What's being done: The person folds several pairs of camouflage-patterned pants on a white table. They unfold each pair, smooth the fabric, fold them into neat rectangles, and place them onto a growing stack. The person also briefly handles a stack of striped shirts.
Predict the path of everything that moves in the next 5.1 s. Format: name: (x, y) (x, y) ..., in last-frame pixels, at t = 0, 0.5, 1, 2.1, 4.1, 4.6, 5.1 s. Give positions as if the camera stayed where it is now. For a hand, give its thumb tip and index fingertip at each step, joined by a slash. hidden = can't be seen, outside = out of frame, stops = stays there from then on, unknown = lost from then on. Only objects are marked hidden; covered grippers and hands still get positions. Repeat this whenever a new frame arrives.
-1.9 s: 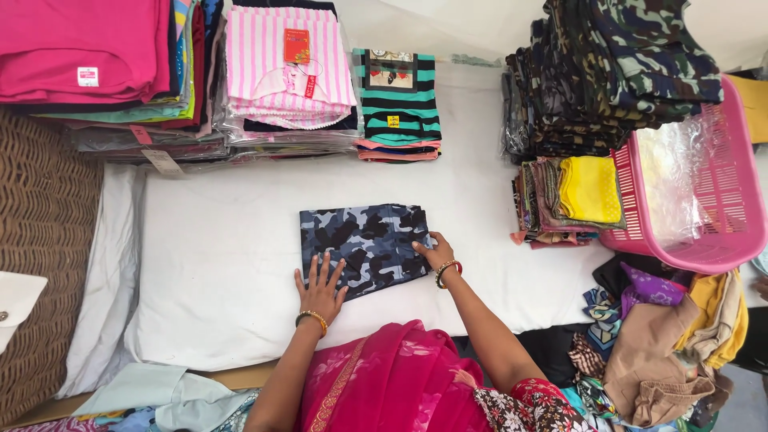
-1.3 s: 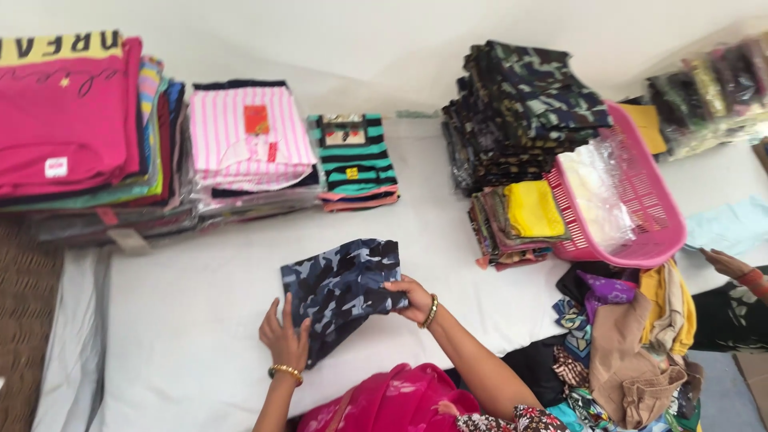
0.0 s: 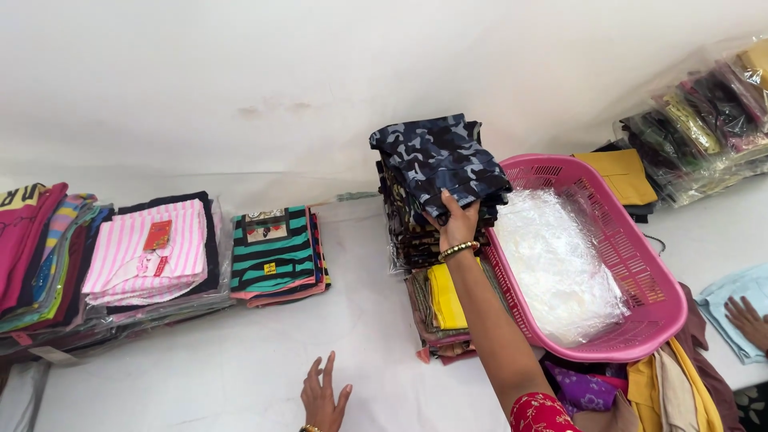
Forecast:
folded blue camouflage pants: (439, 162) (439, 159) (436, 155) (466, 138) (465, 151) stops
left hand: (350, 383)/(331, 353) (374, 371)/(359, 335) (426, 242)/(419, 203) (456, 54)/(473, 4) unknown
right hand: (447, 194)/(466, 180) (465, 182)/(496, 178) (464, 187)/(495, 156) (508, 61)/(519, 45) (345, 383)/(333, 376) outside outside

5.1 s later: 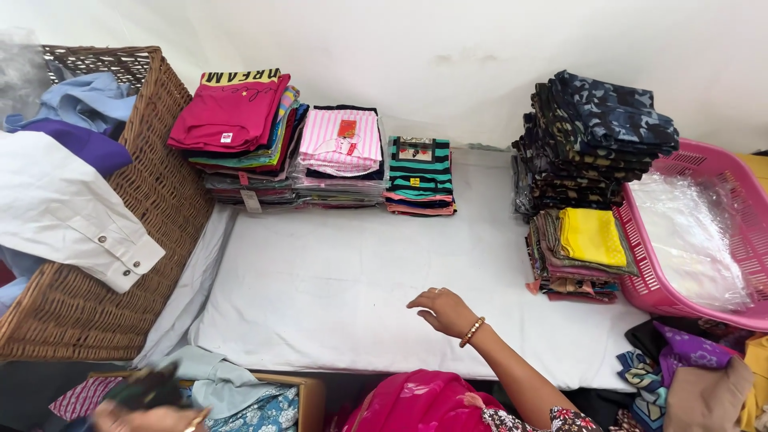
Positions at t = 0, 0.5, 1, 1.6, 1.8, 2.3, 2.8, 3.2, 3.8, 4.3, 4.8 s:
green camouflage pants: (146, 391) (361, 329) (376, 320) (422, 285) (463, 243) (468, 263) (451, 269) (444, 278) (412, 302) stops
loose blue camouflage pants: hidden (290, 305) (279, 312) (282, 317) (274, 313) (226, 293) (245, 298) stops
left hand: (101, 430)/(119, 415) (453, 311)/(451, 284) (366, 322)/(347, 307) (346, 324)/(335, 304) (310, 315)/(300, 300) (262, 269)/(250, 254) (465, 264)/(447, 219) (418, 255)/(427, 244) (384, 305)/(397, 301) (390, 294)/(381, 288) (375, 287)/(372, 264)
right hand: (421, 314)/(412, 308) (455, 323)/(456, 313) (459, 315)/(456, 288) (516, 237)/(516, 221) (569, 216)/(581, 206) (537, 228)/(543, 208) (500, 227)/(508, 212) (524, 236)/(533, 226) (436, 285)/(428, 269) (452, 292)/(458, 277) (467, 284)/(478, 277)

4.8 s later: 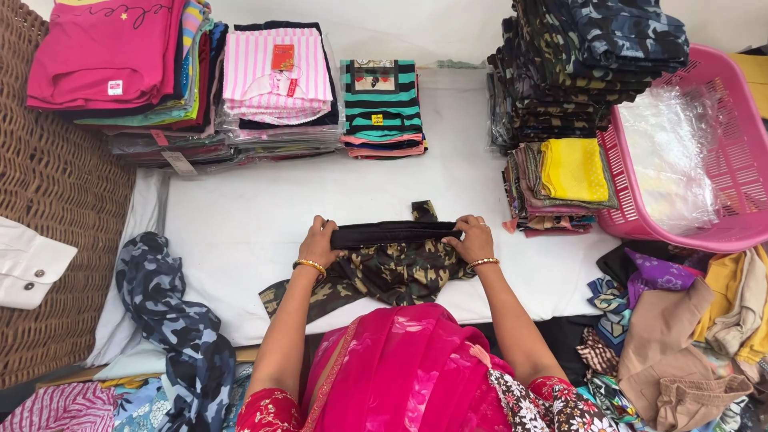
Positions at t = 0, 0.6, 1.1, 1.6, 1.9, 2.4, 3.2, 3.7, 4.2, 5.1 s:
green camouflage pants: (384, 264) (380, 267) (391, 266) (385, 262) (382, 263) (387, 266) (389, 263) (407, 260) (435, 228) (407, 267)
left hand: (343, 255)/(336, 230) (294, 248)/(292, 250) (387, 220)/(392, 204) (338, 257)/(355, 230) (341, 265)/(335, 252) (343, 271)/(331, 264) (387, 245)/(389, 242) (377, 219)/(387, 220) (364, 171)/(335, 155) (386, 230)/(383, 206)
right hand: (444, 240)/(455, 231) (453, 254)/(452, 248) (442, 273)/(434, 272) (442, 275)/(433, 262) (440, 258)/(452, 235) (454, 245)/(461, 241) (409, 282)/(402, 279) (483, 270)/(475, 272) (515, 219)/(536, 215) (442, 215)/(452, 200)

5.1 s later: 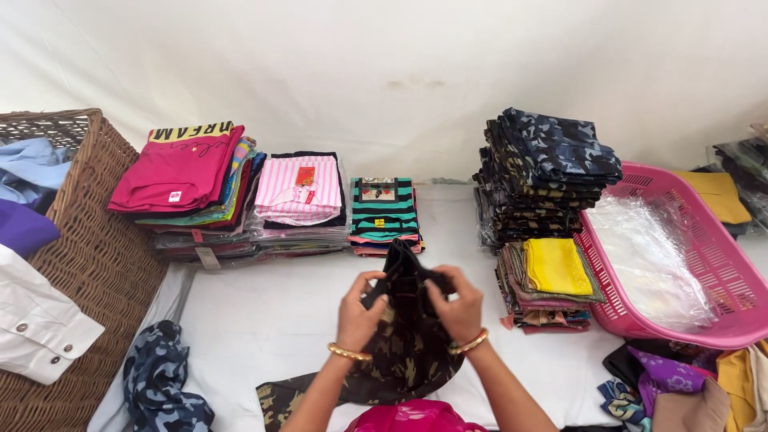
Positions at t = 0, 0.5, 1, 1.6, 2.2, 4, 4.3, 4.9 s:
green camouflage pants: (402, 330) (407, 334) (405, 344) (378, 246) (360, 177) (257, 197) (287, 231) (330, 319)
left hand: (384, 298)/(381, 277) (397, 290)/(407, 269) (408, 303)/(411, 290) (364, 215)/(371, 198) (347, 111)/(295, 81) outside/(19, 137) (96, 203)/(80, 189) (193, 376)/(190, 373)
right hand: (429, 282)/(436, 270) (404, 316)/(415, 286) (427, 305)/(432, 281) (423, 291)/(423, 285) (442, 266)/(470, 247) (496, 270)/(499, 270) (520, 266)/(519, 263) (485, 364)/(482, 358)

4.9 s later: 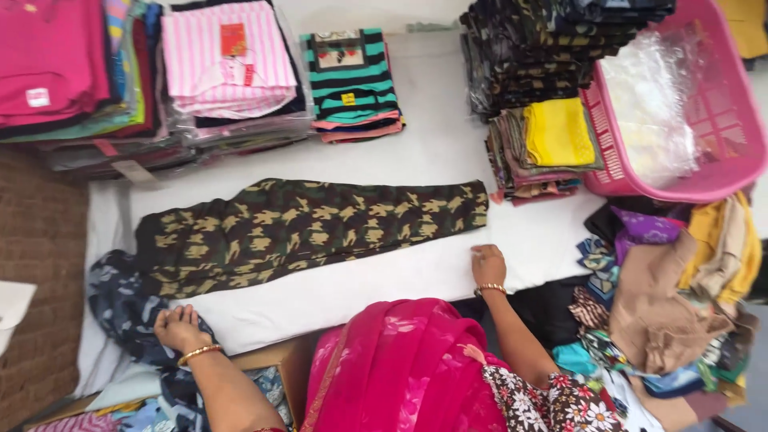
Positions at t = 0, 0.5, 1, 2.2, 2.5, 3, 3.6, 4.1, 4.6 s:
green camouflage pants: (306, 228) (303, 246) (314, 244) (348, 245) (345, 257) (310, 255) (304, 256) (331, 249) (380, 239)
left hand: (167, 310)/(163, 307) (198, 288)/(192, 295) (200, 279)/(195, 289) (205, 282)/(186, 277) (210, 312)/(178, 319) (339, 235)/(350, 233) (332, 265)/(317, 247) (361, 270)/(352, 252) (298, 270)/(295, 260)
right hand: (474, 255)/(471, 250) (488, 210)/(494, 214) (475, 220)/(490, 217) (529, 232)/(538, 221) (514, 245)/(530, 235) (395, 262)/(399, 228) (420, 252)/(434, 234) (442, 234)/(448, 227) (483, 219)/(493, 209)

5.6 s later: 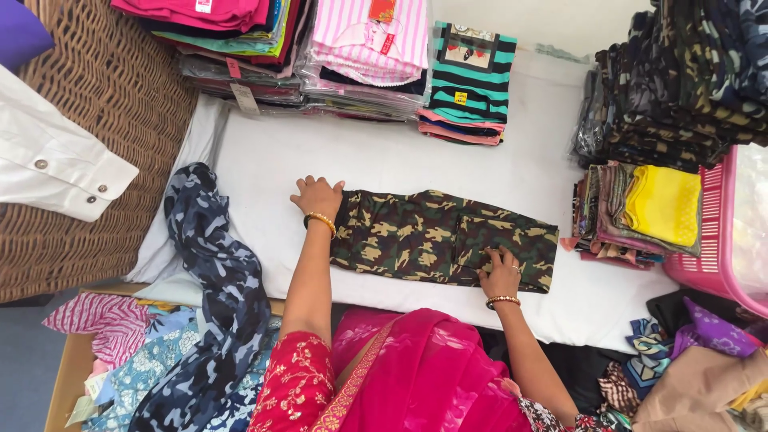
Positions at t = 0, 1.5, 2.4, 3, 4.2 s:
green camouflage pants: (434, 238) (425, 242) (425, 242) (417, 240) (376, 235)
left hand: (339, 185)/(325, 190) (364, 224)/(354, 197) (387, 226)/(383, 199) (448, 234)/(445, 229) (380, 220)/(385, 229)
right hand: (480, 272)/(487, 248) (471, 275)/(480, 249) (480, 264)/(507, 233) (459, 259)/(465, 244) (415, 282)/(419, 243)

